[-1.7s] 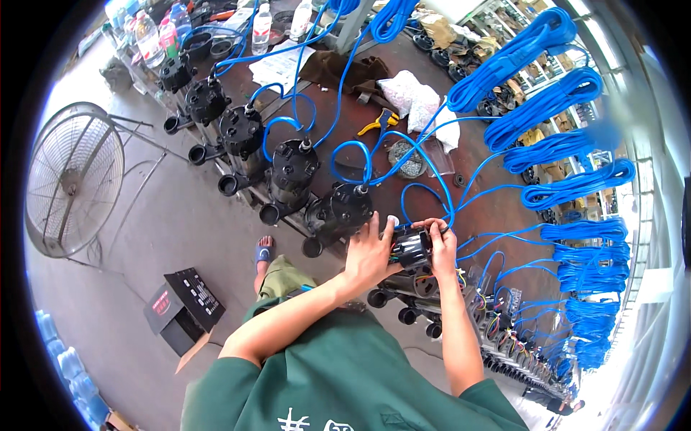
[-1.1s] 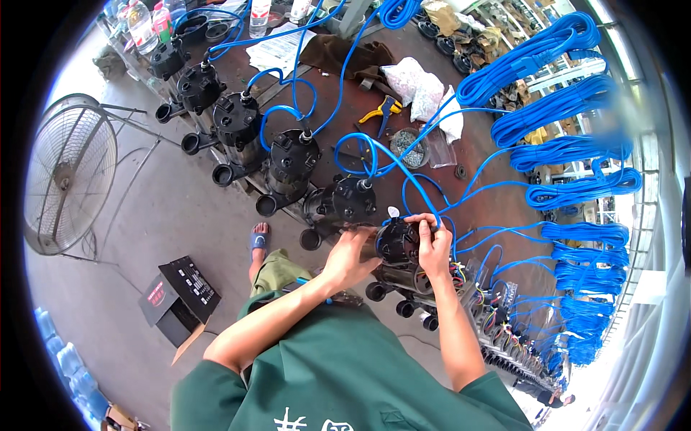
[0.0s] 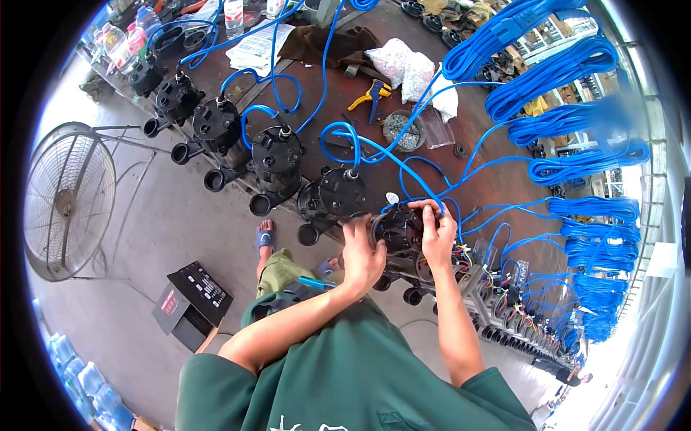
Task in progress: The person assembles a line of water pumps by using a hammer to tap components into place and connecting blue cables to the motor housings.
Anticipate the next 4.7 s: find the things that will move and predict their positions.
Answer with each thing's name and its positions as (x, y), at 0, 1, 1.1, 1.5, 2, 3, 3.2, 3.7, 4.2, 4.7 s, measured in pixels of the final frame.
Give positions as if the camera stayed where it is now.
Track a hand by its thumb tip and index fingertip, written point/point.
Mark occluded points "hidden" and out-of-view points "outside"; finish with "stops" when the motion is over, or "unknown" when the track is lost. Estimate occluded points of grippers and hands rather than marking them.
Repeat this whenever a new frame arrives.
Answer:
steel hammer with dark handle: (471, 282) (471, 282) (468, 287) (456, 297) (373, 304) (465, 257) (417, 236) (472, 248) (422, 249) (431, 250)
black pump cap with blue cable: (401, 228) (407, 235) (410, 235) (418, 233) (415, 231) (407, 235) (396, 236) (404, 234) (394, 238) (404, 235)
left hand: (378, 244)/(368, 218) (393, 234)/(393, 211) (393, 237)/(393, 214) (393, 239)/(394, 214) (389, 236)/(391, 213) (403, 266)/(403, 210) (400, 266)/(399, 215) (400, 265)/(399, 215) (396, 263)/(398, 218) (388, 261)/(394, 212)
right hand: (427, 204)/(418, 204) (466, 251)/(470, 236) (479, 286)/(491, 272) (460, 312)/(470, 305) (384, 312)/(399, 306) (445, 272)/(447, 258) (413, 259)/(417, 255) (454, 268)/(449, 267) (410, 264)/(419, 256) (422, 266)/(429, 265)

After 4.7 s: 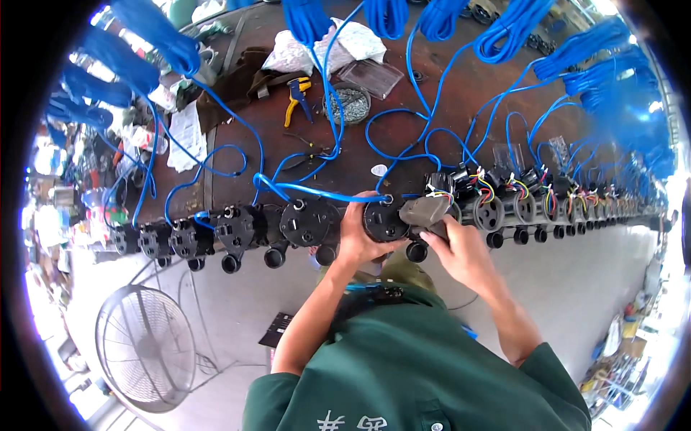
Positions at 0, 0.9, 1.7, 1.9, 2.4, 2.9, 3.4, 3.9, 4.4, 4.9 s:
steel hammer with dark handle: (425, 212) (445, 248) (473, 233) (485, 229) (478, 243) (518, 219) (522, 203) (535, 204) stops
black pump cap with blue cable: (437, 184) (437, 184) (437, 184) (437, 184) (437, 184) (437, 184) (415, 179) (454, 174) (469, 179) (454, 192)
left hand: (401, 239)/(375, 194) (389, 253)/(383, 233) (388, 261)/(380, 243) (385, 270)/(381, 250) (391, 264)/(382, 242) (476, 244)/(468, 234) (421, 192)/(418, 176) (448, 193)/(461, 157) (463, 222)/(423, 182) (453, 224)/(419, 194)
right hand: (425, 234)/(436, 225) (436, 270)/(448, 277) (461, 254)/(462, 264) (471, 249)/(473, 260) (466, 265)/(467, 274) (525, 229)/(533, 219) (532, 212)/(534, 197) (486, 157)/(467, 172) (469, 152)/(458, 155) (455, 157)/(450, 163)

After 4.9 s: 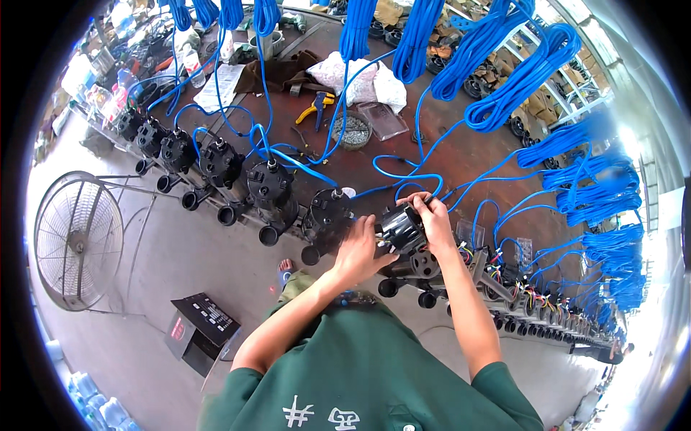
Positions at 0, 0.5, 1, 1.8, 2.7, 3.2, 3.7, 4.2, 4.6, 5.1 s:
steel hammer with dark handle: (478, 270) (478, 270) (478, 270) (478, 270) (478, 270) (478, 270) (469, 282) (463, 311) (421, 271) (423, 257)
black pump cap with blue cable: (403, 228) (399, 229) (397, 236) (384, 240) (378, 235) (376, 238) (374, 244) stops
left hand: (392, 257)/(372, 217) (382, 252)/(368, 226) (377, 250)/(377, 238) (381, 276)/(360, 232) (356, 260)/(350, 235) (392, 230)/(382, 216) (384, 240)/(380, 223) (388, 242)/(384, 224) stops
right hand: (415, 196)/(410, 200) (420, 202)/(413, 203) (419, 211)/(414, 212) (389, 219)/(387, 217) (425, 228)/(423, 211) (490, 283)/(495, 275) (494, 296)/(500, 287) (441, 313)/(443, 316) (421, 290)/(429, 293) (427, 290)/(430, 290)

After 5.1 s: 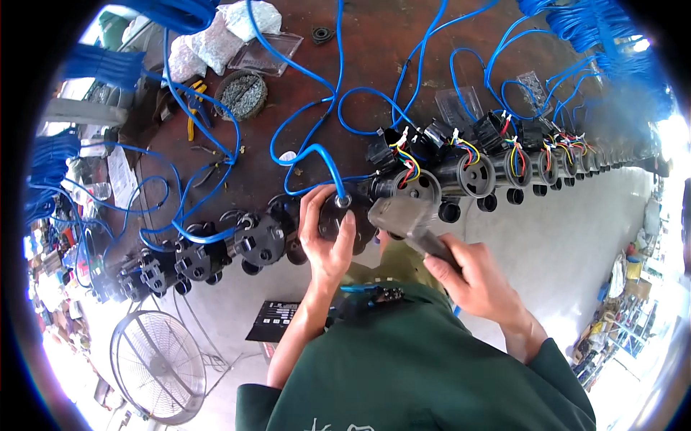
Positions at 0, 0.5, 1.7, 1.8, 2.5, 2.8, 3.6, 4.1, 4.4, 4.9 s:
steel hammer with dark handle: (403, 217) (344, 225) (400, 191) (397, 191) (403, 199) (485, 242) (442, 250) (394, 290) (394, 273) (421, 293)
left hand: (353, 219)/(334, 190) (377, 235)/(336, 187) (380, 235)/(336, 188) (378, 236)/(335, 189) (373, 230)/(330, 184) (364, 246)/(329, 221) (371, 236)/(359, 224) (370, 238)/(357, 222) (368, 239)/(358, 222) (350, 269)/(341, 265)
right hand: (427, 264)/(434, 254) (390, 269)/(396, 251) (424, 242)/(437, 245) (427, 242)/(438, 250) (426, 247)/(436, 251) (456, 270)/(460, 273) (435, 278)/(449, 287) (414, 282)/(423, 277) (407, 271)/(412, 264) (431, 291)/(436, 285)

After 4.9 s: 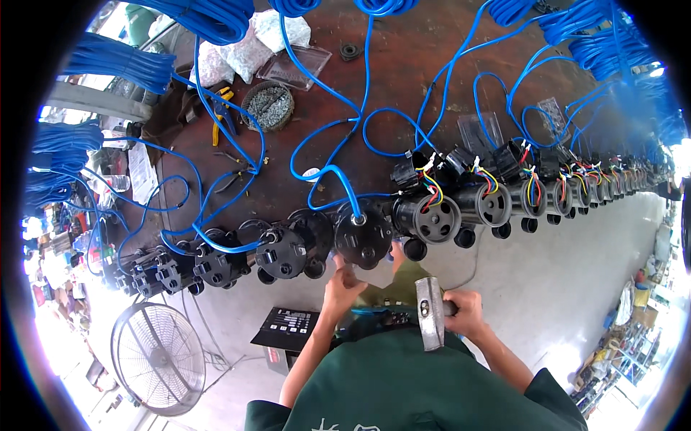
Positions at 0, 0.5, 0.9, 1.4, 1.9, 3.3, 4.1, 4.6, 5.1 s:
steel hammer with dark handle: (431, 312) (512, 263) (536, 197) (529, 190) (549, 196) stops
black pump cap with blue cable: (407, 173) (407, 173) (407, 173) (390, 168) (461, 141) (466, 186) (456, 199) (453, 200) (441, 219)
right hand: (440, 311)/(446, 305) (502, 282)/(505, 279) (544, 214)/(556, 215) (548, 203)/(556, 187) (530, 167)/(510, 162) (462, 140)/(452, 156) (462, 145)/(457, 159) (461, 146)/(456, 159) (442, 174)/(443, 178)

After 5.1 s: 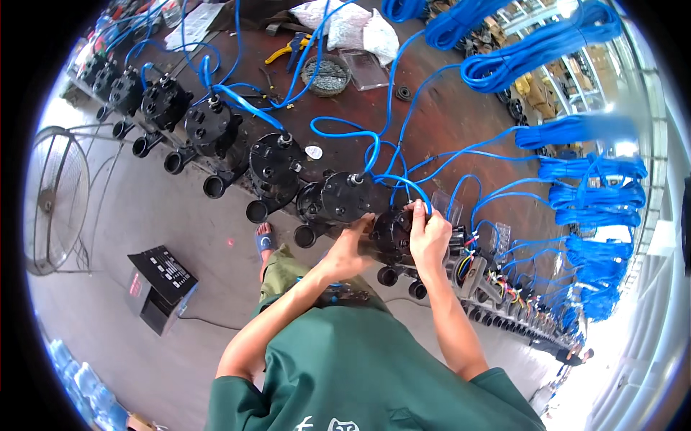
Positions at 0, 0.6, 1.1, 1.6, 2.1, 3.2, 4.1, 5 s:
steel hammer with dark handle: (474, 278) (474, 278) (474, 278) (474, 278) (464, 282) (455, 256) (462, 241) (469, 228)
left hand: (371, 258)/(376, 216) (354, 270)/(334, 269) (344, 262)/(342, 231) (398, 231)/(387, 205) (396, 235)/(391, 211) (400, 238)/(392, 212) (401, 255)/(398, 206) (399, 253)/(395, 204)
right hand: (417, 203)/(413, 209) (395, 208)/(400, 204) (395, 208)/(401, 207) (389, 215)/(394, 204) (476, 298)/(485, 280) (451, 279)/(452, 279) (454, 267)/(445, 278) (462, 256)/(453, 260)

